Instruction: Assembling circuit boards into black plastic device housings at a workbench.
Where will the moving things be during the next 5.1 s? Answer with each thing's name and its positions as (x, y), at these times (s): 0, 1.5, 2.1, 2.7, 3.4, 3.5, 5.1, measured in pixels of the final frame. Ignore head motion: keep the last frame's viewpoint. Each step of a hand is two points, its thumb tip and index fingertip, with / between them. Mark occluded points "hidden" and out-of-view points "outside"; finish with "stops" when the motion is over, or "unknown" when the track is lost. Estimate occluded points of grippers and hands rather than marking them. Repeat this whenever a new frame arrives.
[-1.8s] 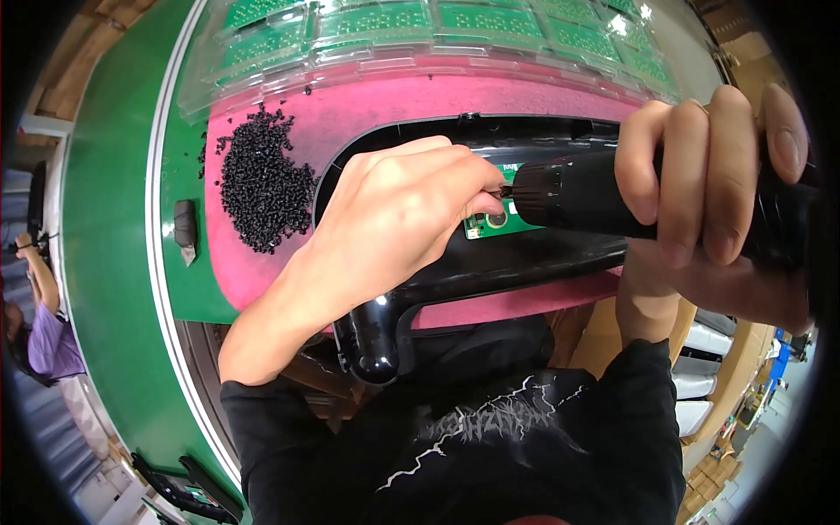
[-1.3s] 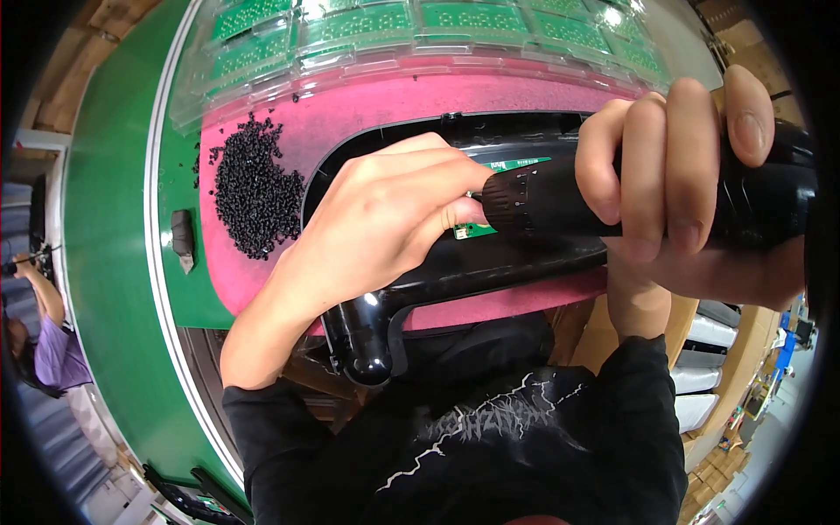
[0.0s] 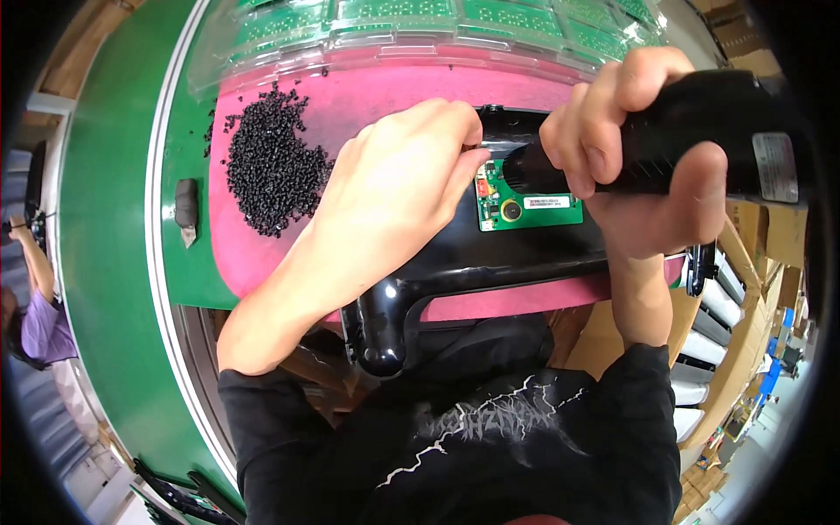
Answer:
black electric screwdriver: (650, 147) (668, 200) (673, 202) (662, 232) (711, 266) (710, 268) (669, 105)
black plastic housing with circuit board: (522, 220) (522, 220) (522, 220) (522, 220) (522, 220) (522, 220) (550, 228)
left hand: (478, 150)/(464, 134) (494, 192)/(492, 177) (490, 185)/(483, 173) (496, 187)/(486, 169) (518, 228)/(514, 209) (517, 229)/(518, 208) (441, 145)/(444, 116)
right hand: (728, 163)/(603, 73) (784, 314)/(736, 154) (766, 323)/(703, 152) (703, 401)/(646, 196) unknown

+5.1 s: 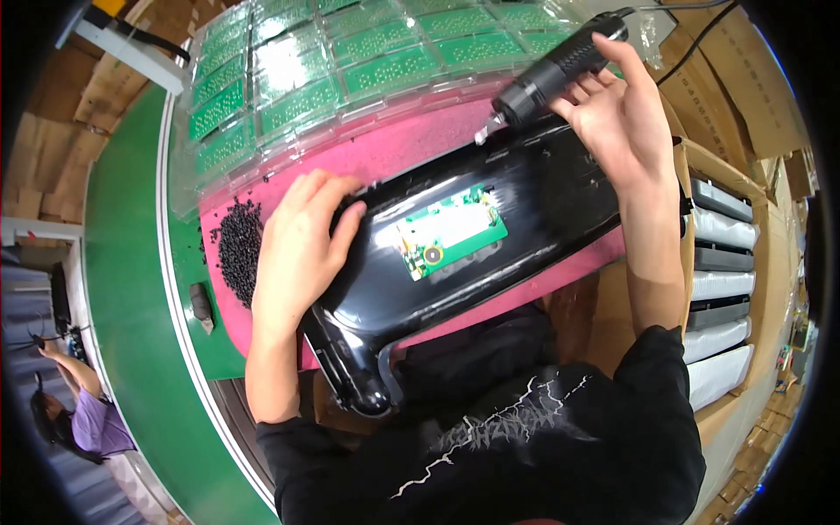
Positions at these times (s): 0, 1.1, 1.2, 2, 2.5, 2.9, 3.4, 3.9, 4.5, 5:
black electric screwdriver: (558, 71) (572, 90) stops
black plastic housing with circuit board: (466, 243) (125, 235) (87, 314) (135, 369) hidden hidden hidden (181, 472) stops
black plastic housing: hidden hidden hidden hidden (696, 254) (688, 244) (798, 289) (586, 247) (498, 221) (490, 235)
green circuit board: hidden hidden hidden outside hidden hidden hidden hidden outside (473, 59)
left hand: (357, 209)/(351, 186) (160, 401)/(154, 391) (156, 417)/(154, 402) (163, 394)/(158, 399) (138, 342)/(125, 337) (212, 249)/(214, 245) (305, 285)/(314, 281) (459, 290)/(454, 210) (378, 193)/(363, 189) (415, 219)/(353, 127)
right hand: (599, 39)/(574, 42) (768, 317)/(773, 316) (763, 312)/(770, 310) unknown

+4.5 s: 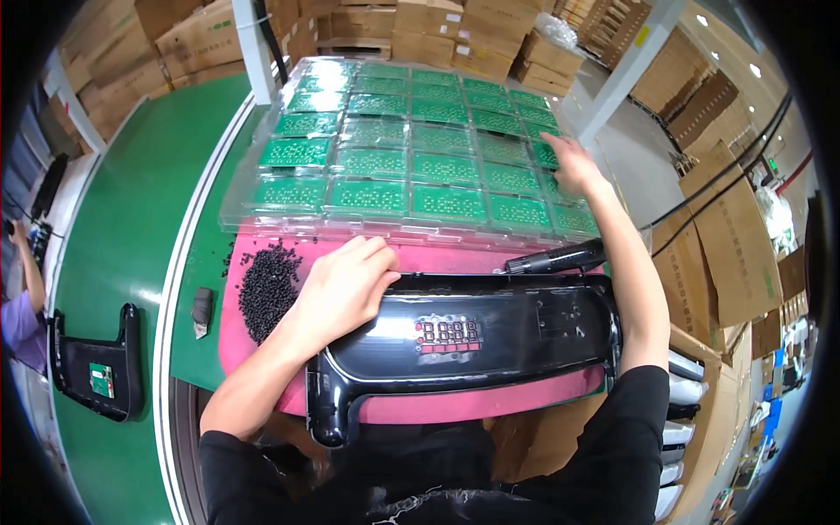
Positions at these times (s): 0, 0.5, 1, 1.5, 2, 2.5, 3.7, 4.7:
black electric screwdriver: (564, 259) (564, 259) (564, 259) (564, 259) (564, 259) (564, 259) (540, 227) (494, 272)
black plastic housing: (466, 335) (456, 341) (440, 338) stops
green circuit board: (546, 155) (494, 212) (454, 375) (437, 347) (431, 336) (428, 336) (430, 320) (430, 320)
left hand: (392, 276)/(384, 269) (412, 301)/(403, 225) (396, 386)/(427, 330) (380, 365)/(395, 315) (380, 357)/(391, 306) (376, 358)/(387, 306) (278, 241)/(282, 231) (404, 309)/(410, 297)
right hand: (565, 173)/(548, 131) (493, 244)/(512, 143) (499, 361)/(503, 353) (486, 371)/(486, 319) (479, 354)/(480, 306) (476, 352)/(474, 308) (571, 198)/(579, 189) (630, 274)/(599, 235)

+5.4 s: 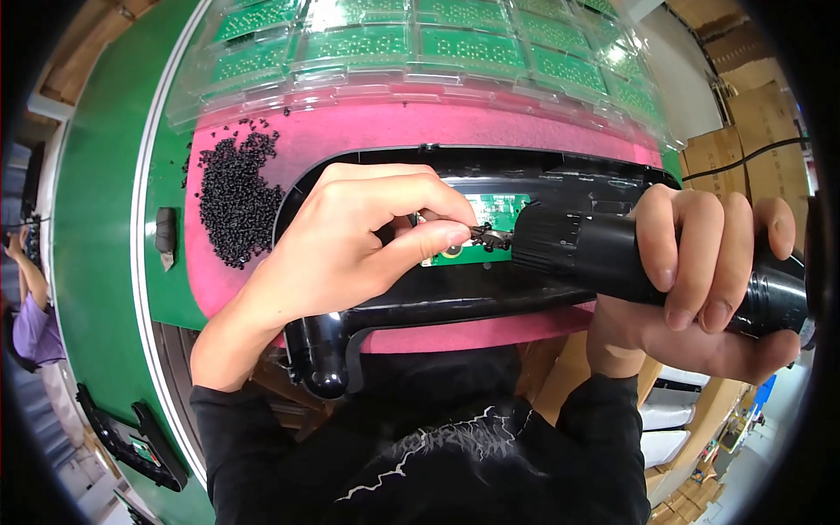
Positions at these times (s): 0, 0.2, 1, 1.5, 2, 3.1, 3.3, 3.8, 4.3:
black electric screwdriver: (656, 259) (659, 255) (640, 265) (669, 203) (662, 191) (631, 266) (627, 228) (589, 182) (592, 144)
small bunch of black screws: (488, 238) (491, 229) (469, 234) hidden hidden hidden hidden hidden hidden
left hand: (452, 230)/(462, 219) (451, 231)/(458, 213) (443, 238)/(447, 218) (443, 231)/(439, 214) (435, 250)/(430, 239) (455, 252)/(455, 220) (428, 200)/(424, 188) (414, 192)/(412, 180) (422, 211)/(421, 198)
right hand: (773, 375)/(779, 242) (778, 369)/(780, 243) (748, 401)/(764, 241) (768, 284)/(688, 141) (718, 218)/(629, 137) (763, 425)/(776, 249) (763, 398)/(722, 177) (675, 214)/(526, 104) (608, 171)/(494, 87)

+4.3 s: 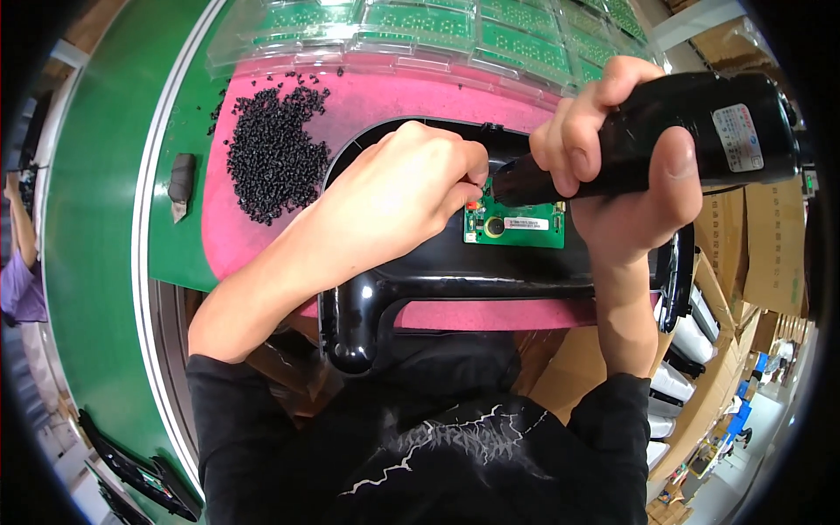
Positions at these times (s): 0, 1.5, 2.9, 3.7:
black electric screwdriver: (643, 142) (645, 231) (688, 245) (661, 168)
black plastic housing: (514, 220) (514, 220) (514, 220) (515, 243)
green circuit board: (514, 214) (514, 214) (514, 214) (507, 233)
left hand: (472, 185)/(471, 173) (477, 181)/(479, 168) (477, 223)/(510, 180) (430, 159)/(425, 139)
right hand: (683, 147)/(586, 79) (680, 310)/(589, 179) (765, 285)/(705, 194) (722, 136)/(693, 127)

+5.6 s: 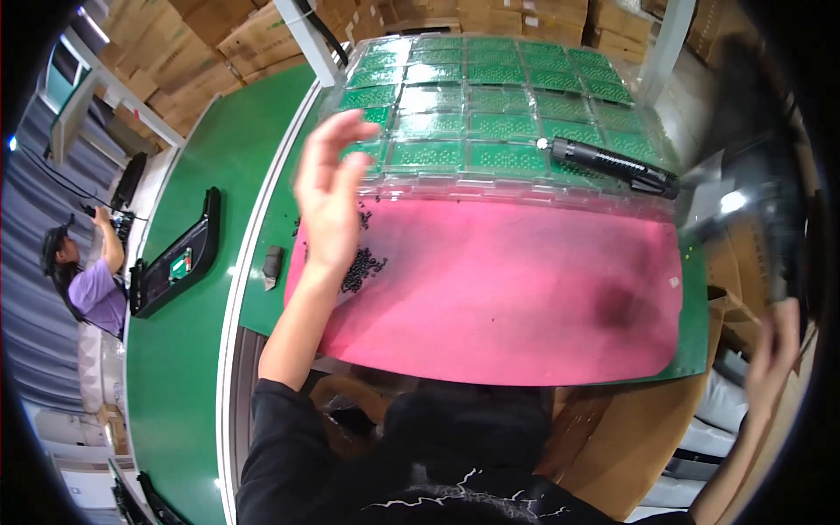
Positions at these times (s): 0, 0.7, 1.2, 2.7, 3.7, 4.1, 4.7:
black electric screwdriver: (612, 167) (612, 167) (612, 167) (612, 167) (612, 167) (612, 167) (591, 146)
green circuit board: hidden hidden (477, 54) (501, 281) (496, 281) (495, 255) (495, 255)
left hand: (353, 158)/(347, 116) (461, 241)/(450, 230) (469, 244)/(457, 231) (455, 308)/(469, 255) (453, 300)/(456, 238) (152, 326)/(108, 260) (195, 361)/(116, 301)

